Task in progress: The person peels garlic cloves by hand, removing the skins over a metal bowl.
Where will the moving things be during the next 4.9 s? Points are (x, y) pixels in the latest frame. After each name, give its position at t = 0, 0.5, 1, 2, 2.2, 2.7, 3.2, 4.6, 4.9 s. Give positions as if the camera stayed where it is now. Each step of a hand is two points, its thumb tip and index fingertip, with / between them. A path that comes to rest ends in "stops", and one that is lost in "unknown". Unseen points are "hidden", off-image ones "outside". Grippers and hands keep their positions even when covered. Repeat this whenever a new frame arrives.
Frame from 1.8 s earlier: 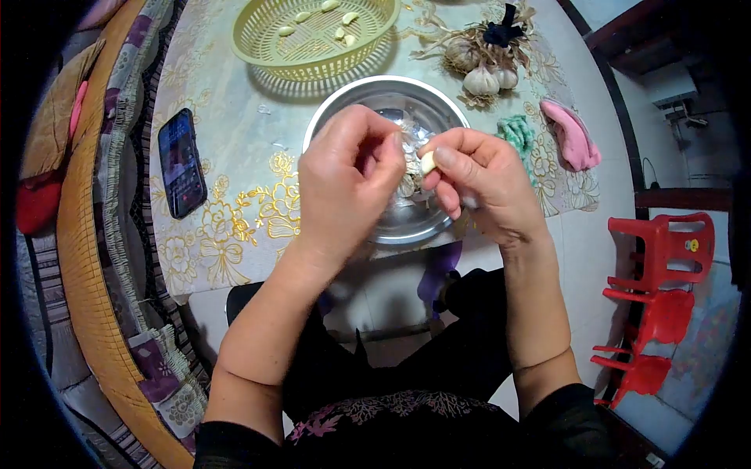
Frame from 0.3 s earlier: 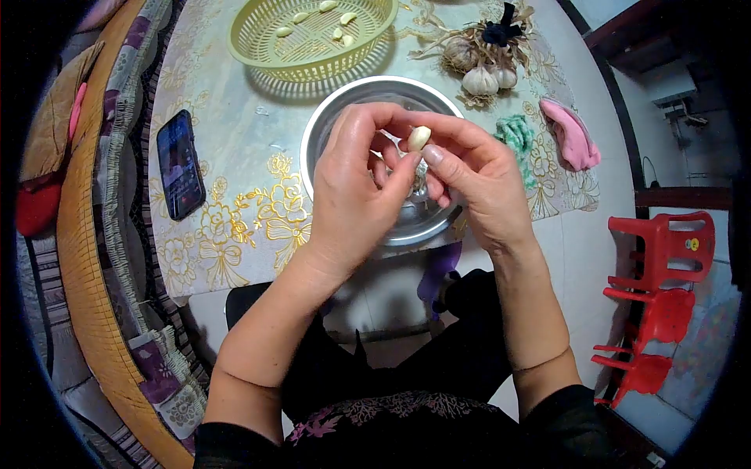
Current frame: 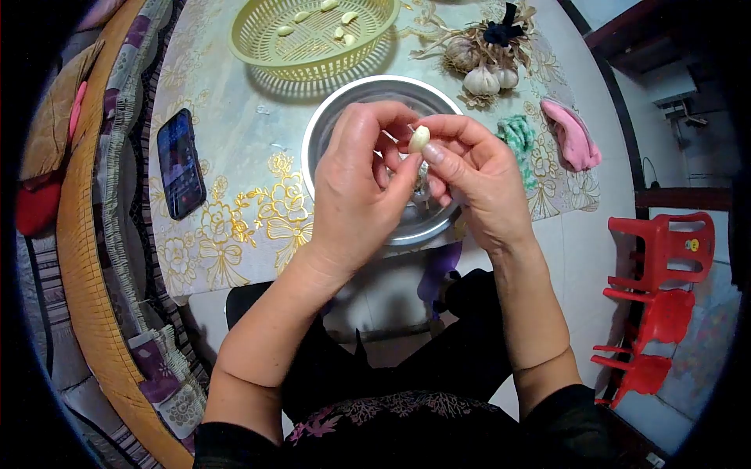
pale peeled garlic clove: (419, 138) (422, 140) (427, 139) (431, 141) (434, 135) (437, 138) (435, 133) (413, 144) (428, 137)
garlic clove with brownish skin: hidden hidden hidden (472, 196) (473, 193) (471, 193) (469, 191) (461, 184) (464, 199)
left hand: (414, 153)/(407, 121) (414, 156)/(410, 137) (409, 150)/(410, 136) (402, 136)/(399, 131) (395, 132)/(386, 133) (402, 137)/(399, 125) (412, 147)/(406, 135) (393, 145)/(387, 145) (393, 140)/(390, 145)
right hand: (429, 144)/(419, 127) (431, 146)/(421, 129) (433, 144)/(429, 131) (453, 141)/(426, 123) (456, 136)/(431, 120) (453, 138)/(429, 121) (448, 137)/(432, 119) (424, 161)/(430, 138) (448, 134)/(428, 126)

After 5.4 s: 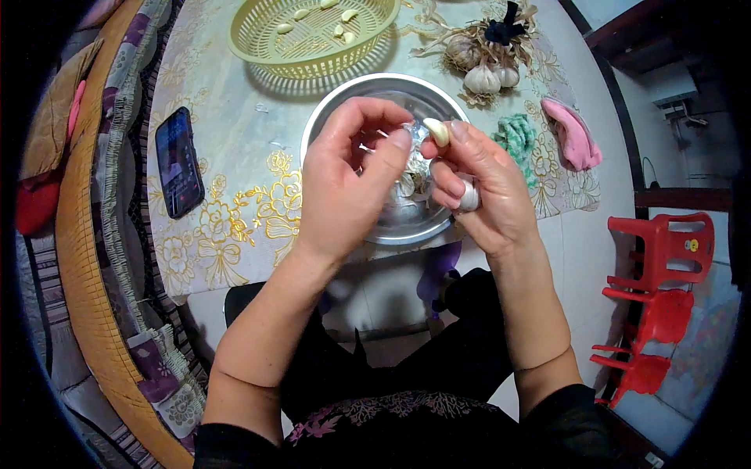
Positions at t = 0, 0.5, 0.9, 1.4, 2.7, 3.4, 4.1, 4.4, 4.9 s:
pale peeled garlic clove: (437, 131) (421, 141) (413, 144) (411, 144) (420, 134) (452, 94) (352, 22) stops
garlic clove with brownish skin: (468, 196) (457, 204) (449, 206) (449, 207) (455, 203) (466, 172) (454, 160) (449, 155) (439, 145)
left hand: (401, 138)/(405, 125) (408, 137)/(406, 124) (404, 135)/(407, 125) (398, 135)/(406, 126) (406, 132)/(401, 117) (395, 136)/(396, 120) (385, 160)/(387, 143) (388, 146)/(400, 118) (430, 157)/(430, 125)
right hand: (465, 125)/(441, 138) (447, 131)/(417, 148) (426, 143)/(412, 148) (432, 141)/(415, 153) (447, 130)/(422, 142) (466, 99)/(448, 100) (386, 77)/(399, 86) (469, 95)/(429, 92) (510, 98)/(439, 83)

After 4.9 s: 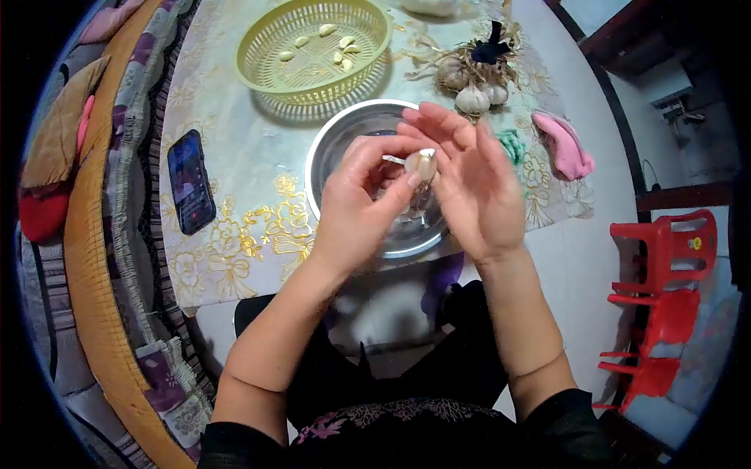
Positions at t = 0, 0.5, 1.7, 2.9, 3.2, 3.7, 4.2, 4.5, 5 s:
garlic clove with brownish skin: (427, 165) (417, 146) (420, 160) (415, 195) (418, 197) (395, 188) (388, 184) (396, 174) (408, 159)
unpeeled garlic clove: (413, 165) (400, 147) (384, 166) (398, 218) (402, 230) (375, 226) (370, 222) (378, 218) (368, 177)
left hand: (419, 177)/(418, 148) (397, 155)/(396, 127) (378, 144)/(394, 142) (413, 197)/(428, 203) (407, 206)/(432, 212) (389, 191)/(399, 208) (382, 186)/(390, 208) (385, 183)/(394, 203) (407, 159)/(407, 159)
right hand: (487, 119)/(424, 110) (420, 154)/(416, 134) (423, 171)/(415, 146) (420, 192)/(427, 180) (410, 184)/(420, 177) (395, 157)/(399, 169) (388, 153)/(392, 167) (391, 148)/(390, 160) (412, 132)/(408, 126)

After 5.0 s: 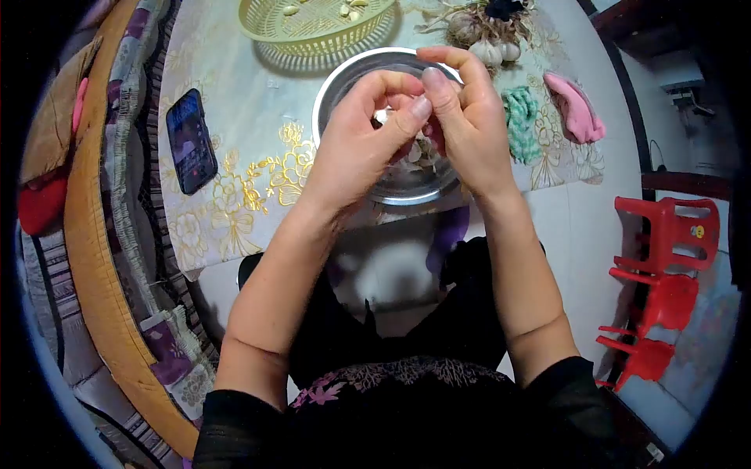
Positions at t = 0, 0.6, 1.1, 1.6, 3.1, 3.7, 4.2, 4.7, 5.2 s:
garlic clove with brownish skin: (425, 100) (409, 93) (427, 108) (417, 92) (420, 95) (419, 106) (431, 121) (422, 98) (420, 94)
unpeeled garlic clove: (383, 117) (367, 115) (368, 117) (369, 119) hidden hidden hidden (374, 124) (371, 118)
left hand: (425, 98)/(423, 100) (410, 91)/(407, 87) (422, 108)/(423, 100) (406, 85)/(418, 83) (401, 83)/(421, 87) (407, 98)/(417, 97) (425, 112)/(431, 106) (408, 91)/(419, 88) (414, 98)/(421, 86)
right hand: (429, 72)/(423, 68) (428, 100)/(421, 133) (432, 111)/(430, 138) (435, 98)/(420, 126) (433, 105)/(421, 139) (425, 122)/(426, 138) (432, 124)/(433, 160) (440, 100)/(423, 139) (444, 104)/(436, 111)

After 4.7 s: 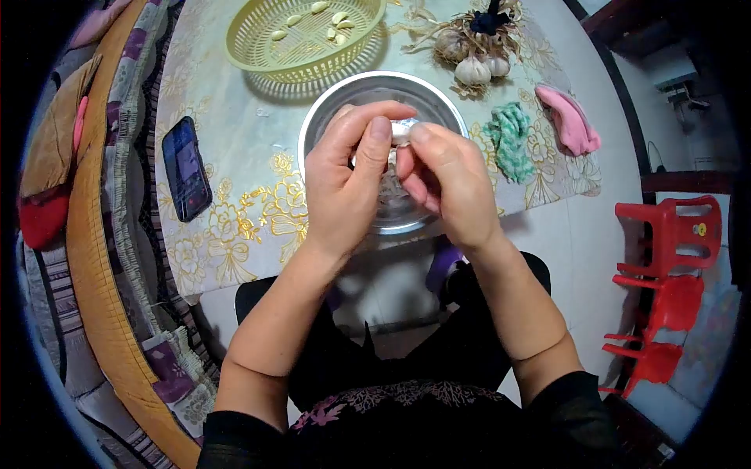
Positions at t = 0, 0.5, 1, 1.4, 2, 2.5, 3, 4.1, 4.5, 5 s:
garlic clove with brownish skin: (401, 129) (399, 124) (404, 125) (400, 129) (408, 131) (420, 124) (403, 137) (427, 118) (419, 121) (404, 133)
left hand: (386, 123)/(400, 118) (393, 129)/(401, 115) (393, 131)/(390, 121) (393, 131)/(383, 122) (396, 135)/(387, 132) (385, 128)/(388, 119) (388, 136)/(387, 135) (403, 145)/(403, 146) (389, 131)/(385, 127) (392, 135)/(389, 129)
right hand: (419, 130)/(405, 171) (426, 132)/(419, 139) (412, 129)/(413, 119) (411, 132)/(408, 128) (425, 124)/(410, 123) (437, 117)/(417, 109) (413, 131)/(401, 126) (443, 110)/(417, 106) (428, 122)/(412, 104) (409, 139)/(402, 120)

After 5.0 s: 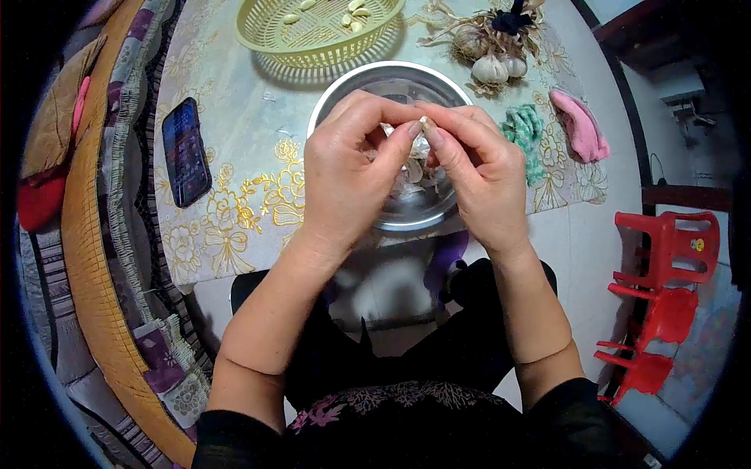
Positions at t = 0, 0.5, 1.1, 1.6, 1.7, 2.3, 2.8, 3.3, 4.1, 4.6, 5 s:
garlic clove with brownish skin: (425, 125) (410, 129) (453, 111) (434, 116) (428, 119) (428, 123) (414, 129) (419, 126) (433, 118) (447, 114) (436, 115)
unpeeled garlic clove: (370, 154) (368, 151) (365, 147) (366, 149) (368, 150) (365, 148) (365, 148) (356, 141) (370, 143) stops
left hand: (412, 127)/(410, 120) (404, 125)/(398, 125) (406, 125)/(406, 124) (410, 117)/(410, 106) (410, 123)/(415, 108) (411, 124)/(410, 121) (409, 130)/(404, 134) (399, 110)/(397, 116) (410, 113)/(419, 121) (388, 101)/(402, 110) (423, 124)/(418, 118)
right hand: (431, 133)/(424, 112) (418, 138)/(408, 116) (473, 107)/(450, 96) (445, 118)/(433, 99) (440, 119)/(432, 108) (438, 127)/(436, 123) (426, 136)/(427, 124) (419, 134)/(418, 120) (450, 118)/(434, 112) (467, 111)/(452, 100) (447, 119)/(450, 106)

